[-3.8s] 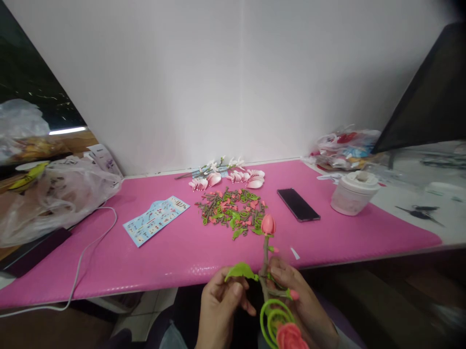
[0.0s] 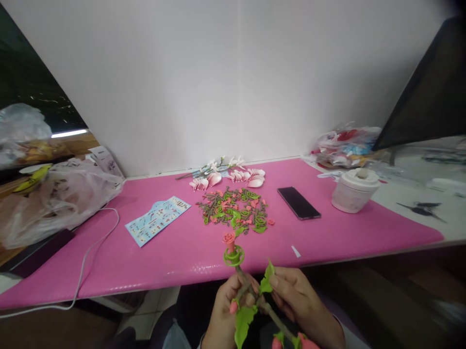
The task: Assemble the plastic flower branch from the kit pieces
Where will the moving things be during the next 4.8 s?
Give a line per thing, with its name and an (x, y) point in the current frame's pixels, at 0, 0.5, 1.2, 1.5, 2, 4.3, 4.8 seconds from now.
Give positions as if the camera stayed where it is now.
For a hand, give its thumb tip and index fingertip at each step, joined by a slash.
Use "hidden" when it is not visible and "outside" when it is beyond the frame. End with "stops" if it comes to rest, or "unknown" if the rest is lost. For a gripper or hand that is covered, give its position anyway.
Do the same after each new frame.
plastic flower branch with pink buds and green leaves: (256, 297) (238, 272) (239, 275) (244, 279) (248, 283) hidden (204, 204)
left hand: (259, 295)/(258, 294) (236, 275)/(233, 273) (236, 273)/(236, 274) (242, 280)/(241, 278) (243, 285)/(244, 283) unknown
right hand: (266, 273)/(280, 300) (255, 329)/(257, 343) (265, 287)/(265, 304) (265, 297)/(266, 287) (275, 285)/(272, 306) (258, 178)/(258, 184) (254, 185)/(253, 189)

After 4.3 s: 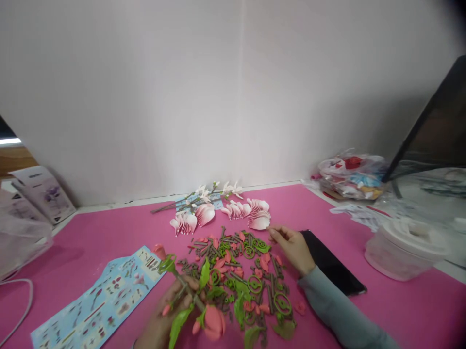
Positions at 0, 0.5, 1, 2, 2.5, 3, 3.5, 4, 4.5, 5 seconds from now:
plastic flower branch with pink buds and green leaves: hidden (187, 298) (189, 294) (183, 271) (184, 275) (191, 282) (197, 286) (204, 293) (207, 300) (207, 302)
brown plastic stem segment: hidden hidden hidden (236, 275) (236, 269) (227, 304) (221, 306) (222, 310) (218, 315) (218, 317)
right hand: (269, 228)/(268, 234) (262, 236)/(260, 238) (250, 252)/(247, 254) (241, 272)/(248, 283) (240, 268)/(243, 274) (228, 298)/(228, 301) (220, 313)/(218, 321) (219, 313)/(228, 329) (218, 322)/(222, 337) (219, 323)/(221, 338)

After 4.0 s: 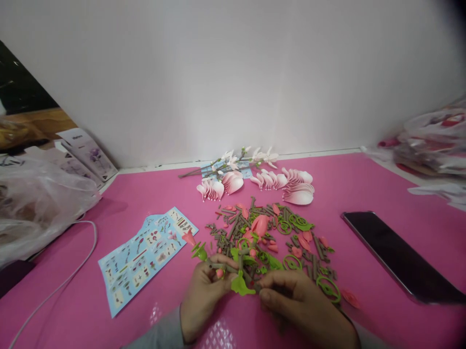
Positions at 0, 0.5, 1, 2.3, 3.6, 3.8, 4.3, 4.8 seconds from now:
plastic flower branch with pink buds and green leaves: (237, 266) (241, 273) (241, 276) (237, 256) (195, 240) (196, 242) stops
brown plastic stem segment: (258, 287) (253, 290) (253, 292) hidden (213, 250) (214, 252) stops
left hand: (244, 278)/(236, 271) (246, 287)/(239, 279) (252, 295)/(242, 283) (240, 273)/(235, 281) (217, 249)/(216, 248) (220, 253)/(218, 255) stops
right hand: (255, 291)/(264, 305) (254, 298)/(257, 311) (255, 300)/(257, 313) (256, 297)/(262, 303) (279, 267)/(279, 277) (272, 287)/(268, 295) (281, 257)/(277, 265) (281, 258)/(275, 262)

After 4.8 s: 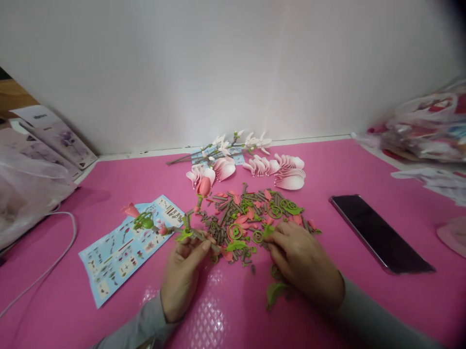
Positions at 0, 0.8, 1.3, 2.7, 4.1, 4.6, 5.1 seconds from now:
plastic flower branch with pink buds and green leaves: (186, 230) (196, 244) (203, 249) (206, 249) (215, 245) (216, 246) (211, 254)
brown plastic stem segment: (206, 240) (223, 256) (228, 262) (233, 262) (237, 276) (238, 279) (233, 275)
left hand: (211, 240)/(210, 242) (230, 256)/(228, 253) (235, 262)/(236, 263) (235, 257)/(234, 258) (241, 271)/(241, 273) (245, 277)/(242, 282) (247, 282)/(239, 278)
right hand: (271, 241)/(266, 245) (260, 246)/(262, 254) (263, 244)/(263, 253) (254, 264)/(257, 279) (243, 287)/(244, 286) (246, 286)/(249, 297) (245, 281)/(247, 288)

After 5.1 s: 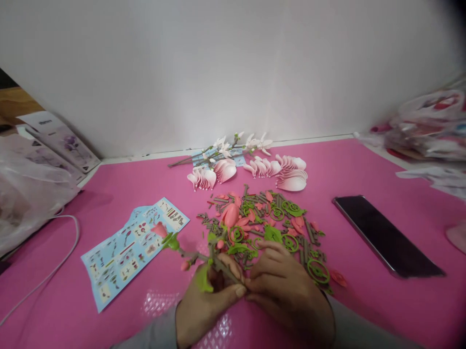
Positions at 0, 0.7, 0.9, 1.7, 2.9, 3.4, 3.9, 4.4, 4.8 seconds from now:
plastic flower branch with pink buds and green leaves: (212, 258) (180, 237) (182, 237) (195, 241) (194, 245) stops
brown plastic stem segment: (234, 279) (206, 247) (207, 248) (219, 256) stops
brown plastic stem segment: hidden (259, 234) (256, 237) (260, 242) (255, 267) (250, 270) (247, 267) (250, 267) (250, 272)
left hand: (249, 287)/(240, 282) (213, 242)/(215, 253) (214, 243)/(216, 251) (223, 254)/(225, 255) (227, 260)/(226, 256) (225, 260)/(225, 256) (222, 256)/(222, 254) (223, 256)/(224, 257) (224, 255)/(225, 261)
right hand: (247, 285)/(249, 293) (264, 248)/(252, 243) (265, 245)/(257, 247) (268, 246)/(256, 239) (255, 272)/(266, 272) (250, 273)/(262, 276) (256, 265)/(267, 282) (252, 270)/(266, 276) (253, 276)/(266, 287)

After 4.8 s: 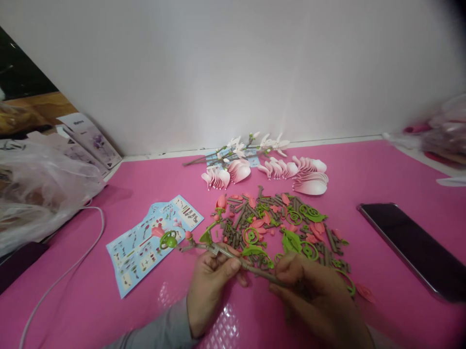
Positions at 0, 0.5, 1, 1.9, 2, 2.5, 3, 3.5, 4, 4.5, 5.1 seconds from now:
plastic flower branch with pink buds and green leaves: (208, 243) (208, 246) (208, 247) (209, 245) (209, 247) (213, 251) (215, 255) (216, 258) (215, 237) (222, 234) (193, 222)
brown plastic stem segment: (236, 260) (237, 261) (238, 262) (238, 260) (239, 261) (239, 263) (240, 267) (241, 271) (236, 259) (239, 259) (213, 240)
brown plastic stem segment: (268, 276) (270, 278) (271, 275) (269, 281) (269, 280) (266, 279) (264, 280) (263, 284) (259, 284) (258, 288) (233, 259)
left hand: (241, 257)/(241, 263) (242, 258)/(242, 260) (243, 259)/(243, 259) (244, 258)/(245, 259) (245, 260)/(245, 260) (247, 266)/(247, 262) (250, 269)/(250, 267) (258, 277)/(259, 277) (242, 259)/(250, 250) (260, 280)/(251, 234) (227, 246)/(216, 219)
right hand: (271, 281)/(284, 293) (271, 284)/(288, 299) (270, 275)/(273, 285) (269, 286)/(274, 294) (269, 286)/(279, 297) (270, 285)/(272, 295) (268, 284)/(271, 294) (268, 288)/(274, 302) (269, 294)/(279, 309) (267, 295)/(271, 312) (270, 335)/(288, 348)

